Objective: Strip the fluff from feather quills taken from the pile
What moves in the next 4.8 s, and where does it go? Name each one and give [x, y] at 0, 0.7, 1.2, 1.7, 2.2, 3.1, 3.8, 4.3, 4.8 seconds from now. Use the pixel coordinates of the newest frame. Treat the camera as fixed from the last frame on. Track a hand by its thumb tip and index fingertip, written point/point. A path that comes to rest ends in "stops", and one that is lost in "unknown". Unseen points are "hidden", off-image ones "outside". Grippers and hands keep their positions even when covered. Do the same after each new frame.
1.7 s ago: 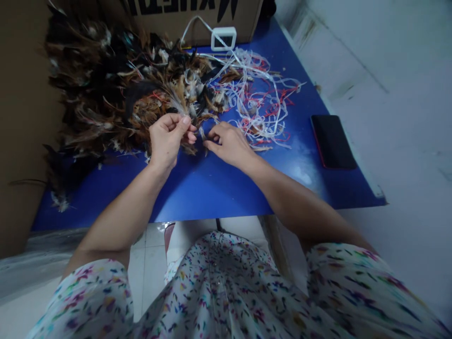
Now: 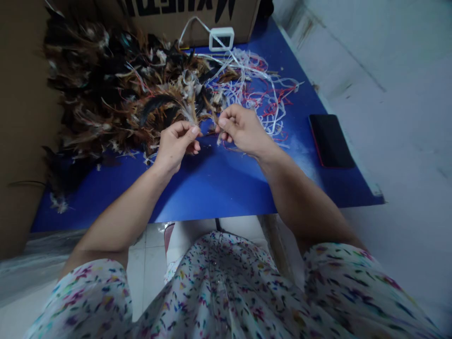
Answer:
bunch of brown and black feathers: [190, 113] [199, 124] [197, 122] [201, 123] [202, 124] [209, 126] [214, 118] [212, 117] [194, 109]
slender brown feather: [217, 126] [215, 122] [221, 119] [224, 117] [224, 117] hidden hidden hidden hidden
left hand: [204, 123]/[196, 134] [218, 139]/[206, 144] [214, 136]/[205, 141] [218, 138]/[207, 146] [219, 138]/[208, 146] [223, 145]/[207, 153] [220, 138]/[207, 144] [214, 132]/[206, 139] [205, 123]/[196, 130]
right hand: [207, 118]/[220, 124] [208, 111]/[220, 120] [205, 131]/[210, 133] [204, 130]/[212, 134] [203, 131]/[213, 135] [205, 147]/[213, 141] [198, 129]/[215, 135] [201, 134]/[213, 134] [241, 124]/[236, 127]

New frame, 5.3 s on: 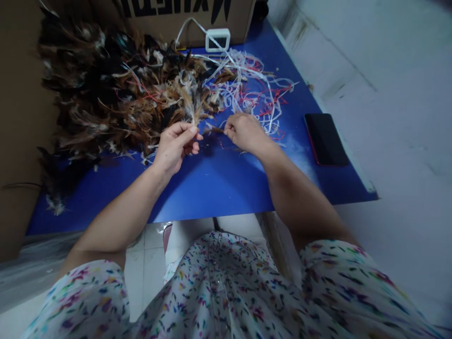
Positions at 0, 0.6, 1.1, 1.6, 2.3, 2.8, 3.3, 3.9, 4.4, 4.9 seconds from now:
bunch of brown and black feathers: [191, 109] [194, 111] [199, 114] [202, 116] [203, 116] [203, 117] [199, 116] [198, 115] [206, 120] [205, 118]
slender brown feather: [217, 131] [240, 99] [231, 100] [219, 115] [216, 120] [215, 120] hidden hidden hidden hidden
slender brown feather: hidden hidden hidden hidden hidden hidden [222, 131] [234, 114] [223, 116] [218, 117]
left hand: [204, 125]/[193, 132] [203, 129]/[195, 133] [208, 132]/[201, 136] [212, 133]/[205, 139] [213, 133]/[205, 141] [213, 134]/[204, 140] [209, 131]/[200, 136] [209, 131]/[199, 136] [215, 138]/[204, 141] [212, 135]/[205, 141]
right hand: [229, 130]/[224, 134] [232, 113]/[237, 108] [214, 109]/[222, 111] [200, 124]/[207, 122] [199, 130]/[206, 129] [201, 131]/[206, 127] [230, 140]/[235, 138] [230, 118]/[235, 120] [211, 122]/[226, 112] [207, 125]/[219, 114]

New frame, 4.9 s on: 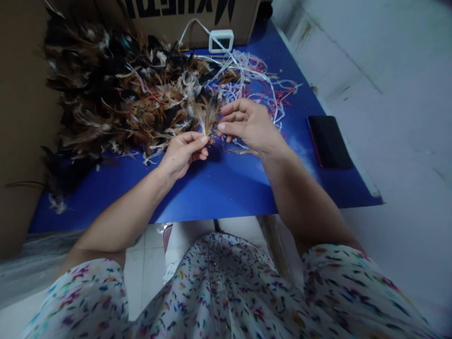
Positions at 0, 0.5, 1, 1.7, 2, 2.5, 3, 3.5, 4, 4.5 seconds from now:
bunch of brown and black feathers: [207, 120] [206, 120] [205, 121] [206, 121] [208, 120] [208, 119] [213, 122] [201, 115] stops
slender brown feather: [220, 119] [219, 119] [228, 112] [229, 117] [231, 120] [231, 116] [236, 129] hidden hidden hidden
left hand: [215, 137]/[207, 142] [215, 137]/[206, 141] [215, 138]/[206, 143] [217, 137]/[206, 144] [215, 138]/[206, 143] [215, 133]/[204, 141] [216, 141]/[208, 146] [208, 131]/[198, 137] [202, 127]/[192, 133] [204, 124]/[193, 133]
right hand: [209, 126]/[222, 115] [205, 126]/[219, 132] [204, 126]/[214, 126] [202, 132]/[212, 130] [201, 134]/[211, 132] [201, 140]/[214, 132] [205, 147]/[213, 138] [231, 114]/[232, 111] [230, 133]/[230, 134] [227, 137]/[224, 139]

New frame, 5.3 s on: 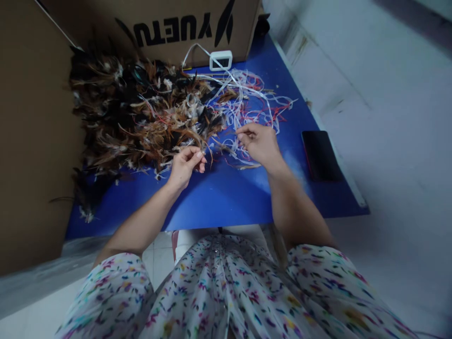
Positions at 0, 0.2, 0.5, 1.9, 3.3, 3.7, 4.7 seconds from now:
bunch of brown and black feathers: [203, 138] [203, 140] [206, 140] [212, 146] [213, 148] [214, 148] [199, 137]
slender brown feather: [239, 134] [243, 126] [231, 139] [224, 150] hidden hidden hidden
left hand: [207, 152]/[200, 155] [210, 155]/[204, 159] [215, 153]/[207, 158] [216, 162]/[212, 166] [216, 161]/[213, 167] [217, 162]/[212, 167] [205, 148]/[199, 153]
right hand: [239, 136]/[235, 135] [237, 131]/[241, 130] [220, 144]/[226, 140] [211, 161]/[215, 157] [211, 162]/[216, 158] [211, 162]/[216, 159] [233, 152]/[232, 155]

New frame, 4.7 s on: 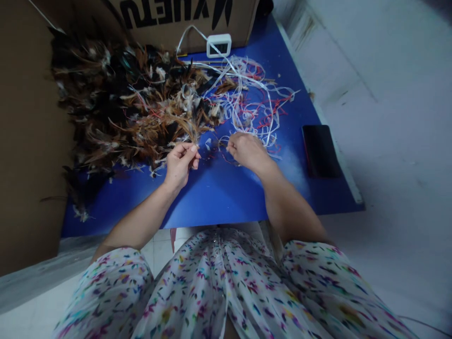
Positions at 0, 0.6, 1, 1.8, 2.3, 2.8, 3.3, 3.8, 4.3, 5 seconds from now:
bunch of brown and black feathers: [194, 133] [197, 135] [203, 140] [204, 142] [206, 143] [208, 142] [208, 142] [209, 142] [201, 139] [209, 147]
slender brown feather: [229, 149] [233, 127] [223, 135] [221, 138] [221, 141] [220, 142] [222, 144] [223, 142] hidden hidden
left hand: [200, 145]/[195, 150] [202, 148]/[198, 152] [205, 151]/[201, 154] [204, 150]/[202, 156] [204, 151]/[203, 155] [204, 151]/[203, 156] [204, 153]/[204, 157] [204, 153]/[204, 158] [206, 151]/[200, 157] [209, 164]/[206, 168]
right hand: [230, 148]/[230, 151] [223, 131]/[231, 132] [208, 142]/[213, 141] [203, 144]/[213, 144] [200, 146]/[212, 148] [199, 147]/[211, 147] [199, 149]/[213, 153] [199, 149]/[209, 154] [201, 155]/[208, 149] [204, 167]/[206, 159]

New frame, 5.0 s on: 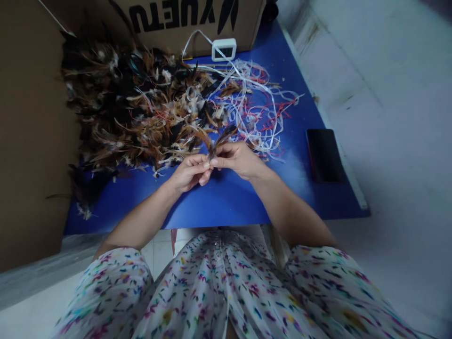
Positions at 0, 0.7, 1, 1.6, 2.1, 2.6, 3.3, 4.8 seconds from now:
bunch of brown and black feathers: [213, 149] [215, 145] [214, 145] [215, 144] [215, 143] [184, 126] [176, 123] [196, 134]
slender brown feather: hidden hidden hidden hidden hidden [193, 165] [192, 167] [206, 153]
left hand: [213, 165]/[209, 170] [213, 160]/[209, 165] [213, 161]/[208, 166] [214, 160]/[212, 166] [212, 159]/[209, 164] [187, 136]/[185, 143] [178, 128]/[179, 139] [199, 143]/[197, 147]
right hand: [208, 168]/[210, 160] [207, 159]/[214, 159] [207, 160]/[214, 159] [207, 158]/[215, 159] [209, 159]/[214, 157] [221, 147]/[217, 147] [195, 169]/[198, 165] [206, 155]/[209, 149]

